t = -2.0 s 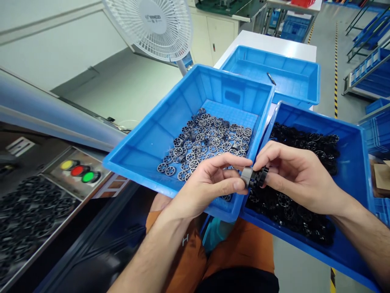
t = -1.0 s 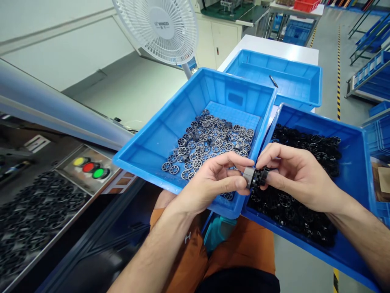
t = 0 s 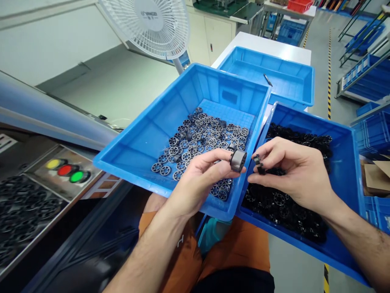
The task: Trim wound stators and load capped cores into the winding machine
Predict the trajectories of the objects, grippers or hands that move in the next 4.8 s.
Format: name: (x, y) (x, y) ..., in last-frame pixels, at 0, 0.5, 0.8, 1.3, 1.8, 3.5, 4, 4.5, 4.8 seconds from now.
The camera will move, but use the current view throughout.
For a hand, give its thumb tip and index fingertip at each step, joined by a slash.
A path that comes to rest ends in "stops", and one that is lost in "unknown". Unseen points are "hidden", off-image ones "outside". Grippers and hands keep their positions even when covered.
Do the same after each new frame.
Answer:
black plastic end cap: (259, 165) (248, 166) (249, 167) (249, 167) (251, 165) hidden hidden hidden hidden
left hand: (240, 169)/(237, 165) (243, 174)/(237, 166) (244, 178)/(238, 169) (246, 183)/(236, 173) (247, 184)/(239, 171) unknown
right hand: (244, 188)/(262, 176) (242, 188)/(249, 163) (245, 187)/(246, 155) (242, 195)/(247, 156) (244, 182)/(247, 155) (260, 156)/(263, 149) (255, 148)/(258, 145) (279, 124)/(286, 125) (279, 129)/(281, 124)

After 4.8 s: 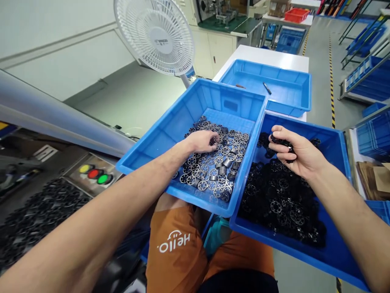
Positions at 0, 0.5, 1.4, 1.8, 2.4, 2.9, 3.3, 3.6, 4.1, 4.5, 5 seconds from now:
silver metal stator core: hidden (216, 135) (235, 163) (234, 169) (234, 172) (234, 170) (225, 172) (220, 164) (235, 162) (232, 161) (235, 163)
left hand: (215, 148)/(218, 142) (218, 141)/(218, 135) (237, 164)/(235, 169) (234, 163)/(240, 165) (235, 164)/(239, 168) (236, 163)/(245, 168) (227, 155)/(231, 173) (219, 149)/(227, 166) (242, 168)/(227, 173) (236, 165)/(228, 170) (239, 171)/(231, 172)
right hand: (270, 135)/(275, 130) (255, 156)/(259, 145) (245, 167)/(245, 166) (242, 170)/(238, 173) (241, 171)/(237, 170) (241, 168)/(238, 168) (255, 161)/(240, 163) (240, 167)/(237, 156) (237, 176)/(248, 173) (238, 174)/(244, 159) (237, 177)/(243, 161)

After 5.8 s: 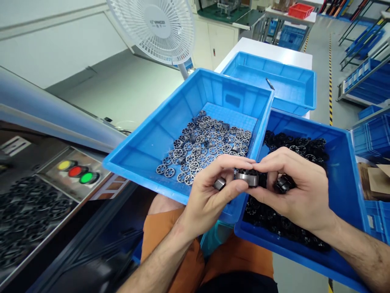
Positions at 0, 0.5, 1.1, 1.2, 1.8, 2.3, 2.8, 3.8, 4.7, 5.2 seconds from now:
silver metal stator core: (246, 178) (241, 179) (249, 167) (249, 168) (246, 173) (246, 175) (245, 181) (246, 177) outside outside
silver metal stator core: (219, 184) (217, 183) (214, 183) (214, 183) (216, 187) (215, 192) (217, 188) (213, 190) outside hidden
left hand: (250, 184)/(252, 169) (244, 156)/(239, 171) (250, 167)/(242, 167) (260, 188)/(242, 171) (259, 191)/(252, 168) (260, 198)/(254, 161) (264, 205)/(253, 170) (252, 192)/(245, 173) outside (293, 292)/(291, 273)
right hand: (242, 186)/(253, 174) (240, 194)/(234, 171) (246, 176)/(248, 161) (247, 174)/(250, 159) (254, 178)/(253, 180) (250, 181)/(257, 183) (256, 183)/(252, 186) (260, 168)/(263, 157) unknown

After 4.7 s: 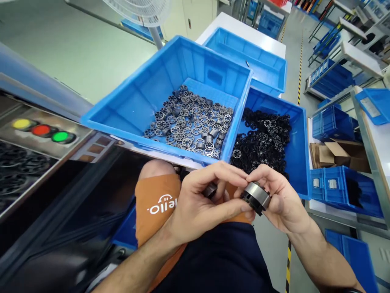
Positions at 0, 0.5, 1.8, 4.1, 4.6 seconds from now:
silver metal stator core: (257, 196) (295, 208) hidden (139, 222) hidden
blue bin of black caps: (269, 142) (269, 142) (269, 127) (248, 138) (256, 138)
left hand: (256, 206)/(245, 189) (261, 195)/(261, 187) (264, 153)/(269, 148) (109, 248)/(148, 227) unknown
right hand: (270, 203)/(247, 182) (317, 216)/(277, 198) (258, 178)/(260, 172) (247, 165)/(248, 164) unknown

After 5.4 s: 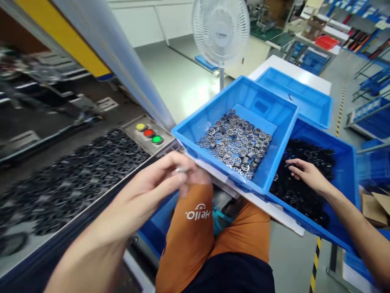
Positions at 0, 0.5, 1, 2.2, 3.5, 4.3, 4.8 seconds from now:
silver metal stator core: (181, 171) (278, 149) (284, 152) (284, 155) (283, 152) (287, 156) (290, 158)
black plastic end cap: hidden (298, 142) (288, 156) (289, 157) (286, 155) stops
left hand: (190, 174)/(190, 172) (287, 153)/(284, 143) (289, 160)/(285, 147) (290, 162)/(284, 153) (290, 162)/(280, 157) (292, 170)/(286, 159) (291, 173)/(287, 162)
right hand: (286, 166)/(285, 164) (296, 147)/(296, 146) (284, 166)/(288, 163) (285, 167)/(295, 156) (297, 160)/(296, 156) (290, 163)/(298, 156) (291, 161)/(302, 151)

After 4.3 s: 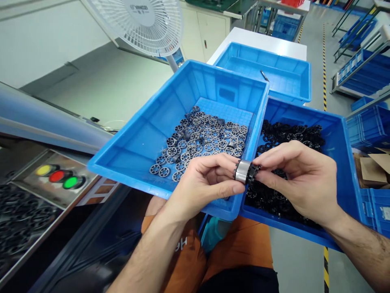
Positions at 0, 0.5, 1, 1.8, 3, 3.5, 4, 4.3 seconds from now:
silver metal stator core: (243, 171) (246, 173) (243, 169) (234, 161) (179, 222) hidden hidden hidden
left hand: (251, 195)/(240, 178) (252, 197)/(242, 181) (250, 194)/(239, 177) (238, 164)/(238, 161) (172, 254)/(184, 204) unknown
right hand: (250, 179)/(259, 166) (250, 176)/(258, 162) (246, 180)/(256, 162) (244, 171)/(250, 165) unknown

